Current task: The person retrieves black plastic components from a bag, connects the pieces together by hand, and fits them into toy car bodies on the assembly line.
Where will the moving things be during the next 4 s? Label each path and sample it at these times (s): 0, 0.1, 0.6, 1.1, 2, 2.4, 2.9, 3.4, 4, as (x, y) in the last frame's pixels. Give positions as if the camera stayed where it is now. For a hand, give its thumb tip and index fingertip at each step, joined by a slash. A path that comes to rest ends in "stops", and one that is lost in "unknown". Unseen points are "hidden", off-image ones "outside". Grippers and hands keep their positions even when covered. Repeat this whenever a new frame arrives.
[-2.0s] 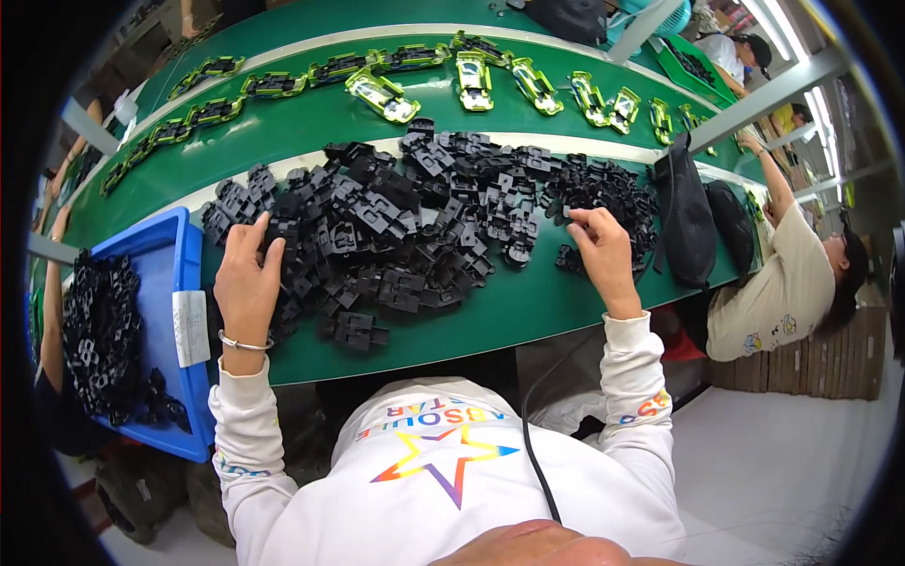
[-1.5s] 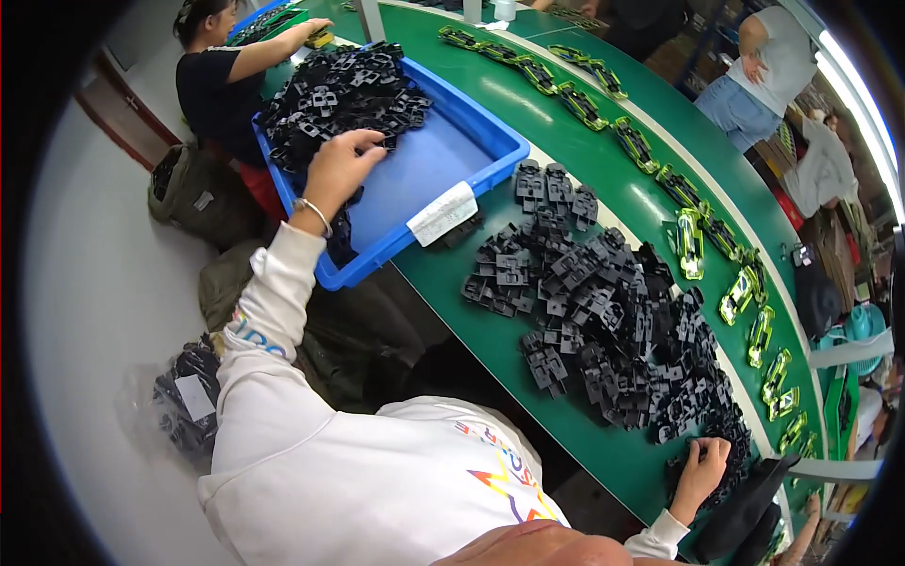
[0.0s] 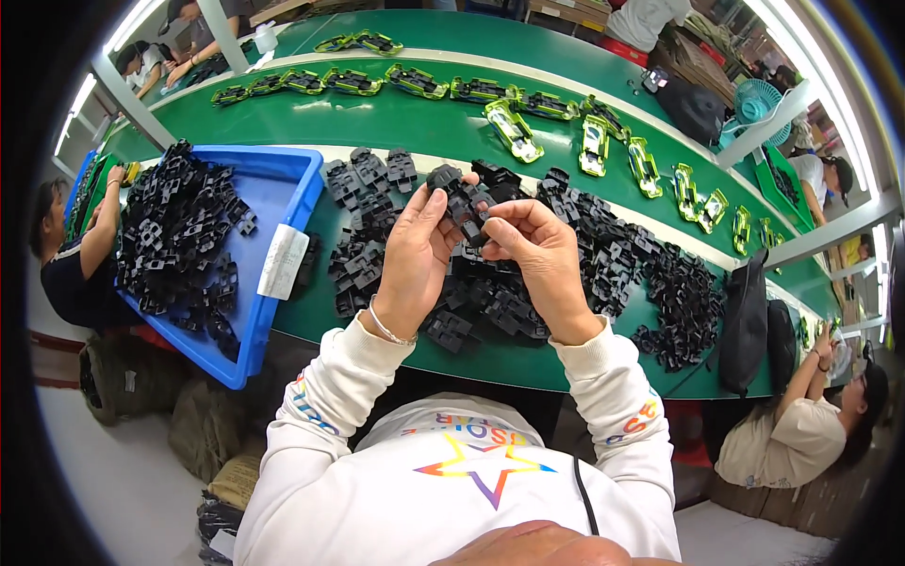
black plastic car interior piece: (458, 198) (465, 207) (472, 218) (475, 213) (494, 214) (461, 220) hidden hidden hidden
black plastic car interior piece: hidden hidden hidden hidden hidden hidden hidden (235, 217) (267, 201)
left hand: (436, 189)/(460, 173) (447, 198)/(470, 183) (457, 212)/(479, 194) (494, 259)/(466, 190) (488, 243)/(478, 195) (454, 224)/(448, 187) (394, 232)/(396, 199) (207, 245)/(204, 231) (247, 211)/(251, 199)
right hand: (492, 223)/(490, 213) (499, 233)/(494, 221) (498, 239)/(498, 229) (502, 231)/(502, 227) (508, 245)/(511, 228) (508, 256)/(508, 230) (659, 265)/(667, 252) (680, 284)/(680, 280) (698, 265)/(694, 250)

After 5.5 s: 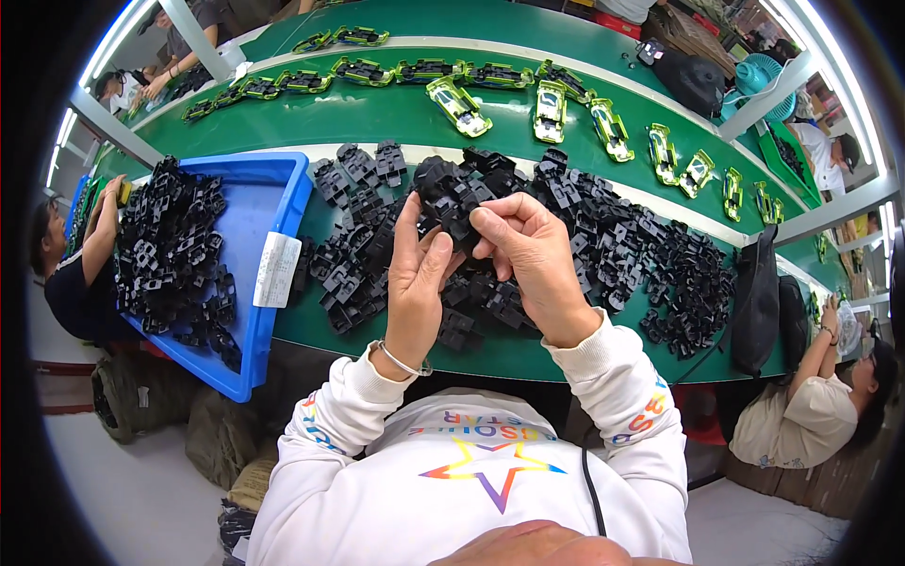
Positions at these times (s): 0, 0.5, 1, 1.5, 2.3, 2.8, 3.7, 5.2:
black plastic car interior piece: (448, 200) (451, 198) (468, 217) (422, 210) hidden hidden hidden hidden
black plastic car interior piece: hidden hidden hidden hidden hidden (241, 273) (243, 221) (521, 232)
left hand: (438, 237)/(421, 193) (458, 239)/(428, 194) (469, 243)/(449, 200) (414, 225)/(404, 184) (213, 259)/(206, 245) (246, 287)/(232, 284) (230, 227)/(242, 205) (493, 221)/(504, 207)
right hand: (480, 216)/(479, 213) (477, 217)/(481, 200) (488, 233)/(489, 208) (603, 271)/(606, 244) (662, 284)/(671, 276) (682, 273)/(685, 268) (671, 286)/(678, 282) (562, 248)/(558, 227)

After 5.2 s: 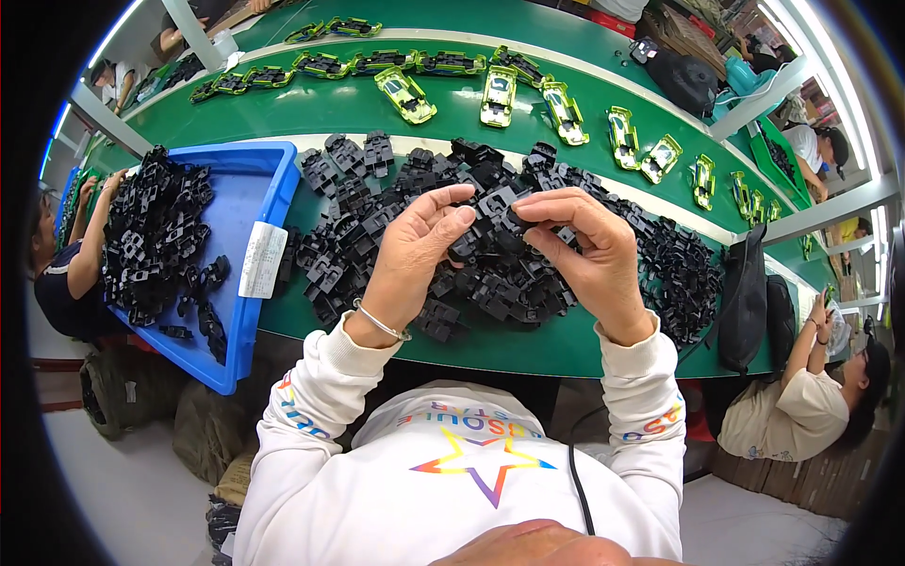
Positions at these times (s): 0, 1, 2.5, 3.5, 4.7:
lime green toy car body: (406, 96) (406, 96) (406, 96) (345, 114) (218, 352)
left hand: (463, 210)/(476, 197) (463, 186)/(475, 189) (406, 140)/(392, 123) (344, 99)/(366, 96) (169, 331)/(211, 305)
right hand: (531, 236)/(526, 215) (505, 223)/(495, 204) (644, 284)/(646, 271) (639, 256)/(641, 244) (366, 223)/(353, 216)

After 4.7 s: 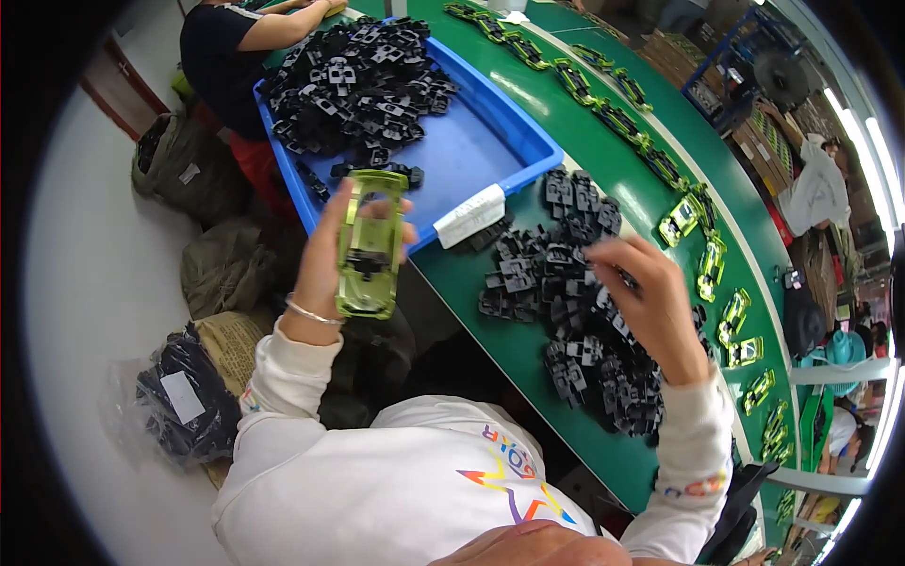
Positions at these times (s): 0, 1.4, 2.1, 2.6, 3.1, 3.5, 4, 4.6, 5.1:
lime green toy car body: (371, 243) (637, 340) (669, 386) (672, 366) (673, 356) (669, 356) (679, 366) stops
black plastic car interior piece: hidden (654, 326) (691, 396) (658, 368) (660, 353) stops
left hand: (341, 181)/(403, 202) (635, 285)/(644, 306) (655, 311)/(668, 347) (648, 305)/(672, 329) (637, 298)/(667, 317) (629, 303)/(661, 331) (639, 305)/(672, 339) (643, 308)/(677, 340) (640, 307)/(671, 328)
right hand: (600, 270)/(597, 258) (669, 366)/(684, 329) (726, 389)/(725, 362) (637, 397)/(681, 361) (643, 395)/(678, 357) (636, 399)/(675, 364) (632, 401)/(669, 372) stops

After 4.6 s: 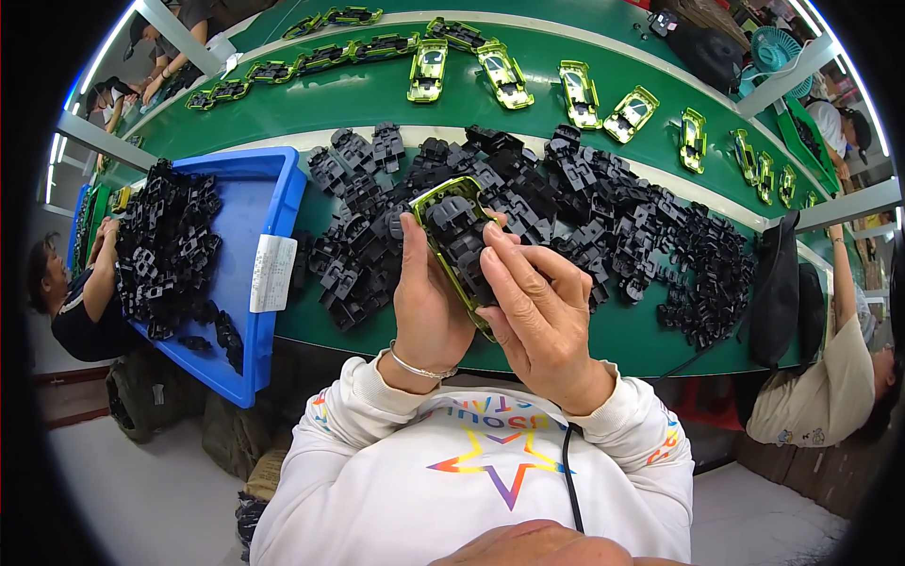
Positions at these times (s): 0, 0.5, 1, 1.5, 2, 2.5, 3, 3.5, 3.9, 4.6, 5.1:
lime green toy car body: (460, 250) (457, 251) (458, 237) (465, 241) (481, 245) (476, 246) (492, 259) (513, 280) (507, 272) (502, 269) (483, 270)
black plastic car interior piece: (462, 246) (460, 244) (461, 232) (464, 230) (478, 235) (472, 231) (492, 253) (512, 267) (507, 263) (503, 260) (481, 260)
left hand: (396, 219)/(478, 204) (392, 222)/(469, 195) (407, 217)/(481, 201) (483, 242)/(485, 197) (419, 211)/(497, 200) (463, 223)/(495, 202) (487, 228)/(496, 203) (532, 274)/(476, 190) (522, 253)/(474, 186) (514, 248)/(470, 183) (486, 237)/(442, 181)
right hand: (490, 305)/(491, 254) (487, 305)/(484, 253) (481, 300)/(481, 251) (497, 301)/(493, 255) (506, 306)/(483, 264) (506, 306)/(480, 266) (547, 279)/(560, 257) (523, 231)/(505, 209) (516, 227)/(500, 213) (517, 224)/(493, 208) (506, 260)/(491, 213)

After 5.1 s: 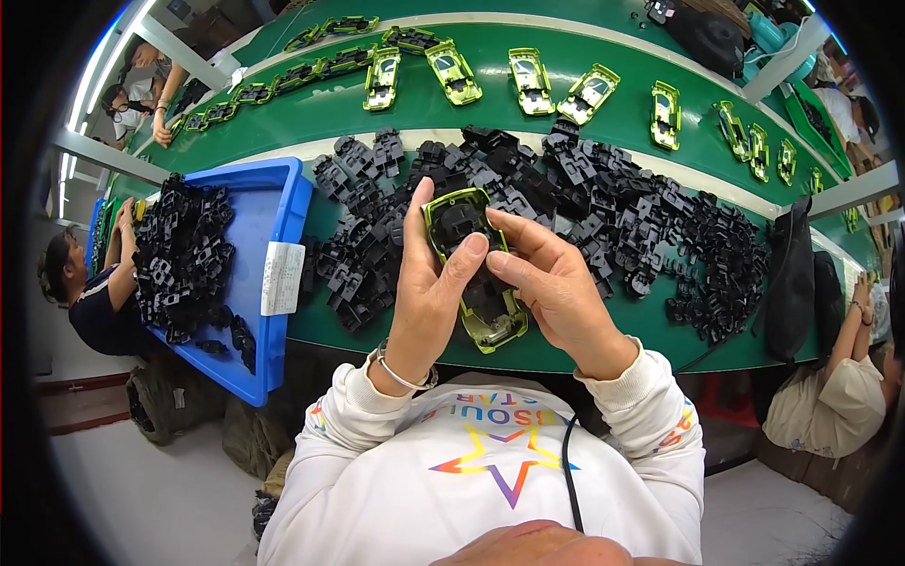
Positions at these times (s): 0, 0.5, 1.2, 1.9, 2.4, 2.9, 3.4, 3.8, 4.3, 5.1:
lime green toy car body: (475, 269) (470, 277) (457, 268) (464, 272) (456, 268) (450, 269) (447, 266) (441, 272) (440, 275) (463, 254)
black plastic car interior piece: (472, 259) (468, 267) (454, 257) (462, 263) (451, 261) (444, 263) (441, 261) (436, 268) (434, 274) (459, 246)
left hand: (473, 237)/(433, 184) (461, 232)/(444, 189) (448, 239)/(413, 191) (451, 240)/(427, 188) (440, 223)/(435, 191) (419, 223)/(421, 193) (427, 228)/(425, 189) (423, 233)/(425, 191) (420, 236)/(433, 198) (416, 215)/(406, 180)
right hand: (495, 258)/(482, 212) (487, 251)/(469, 223) (465, 233)/(441, 221) (464, 226)/(442, 222) (468, 280)/(460, 235) (466, 257)/(449, 242) (452, 242)/(443, 235) (438, 253)/(427, 249) (442, 261)/(431, 221) (497, 220)/(461, 205)

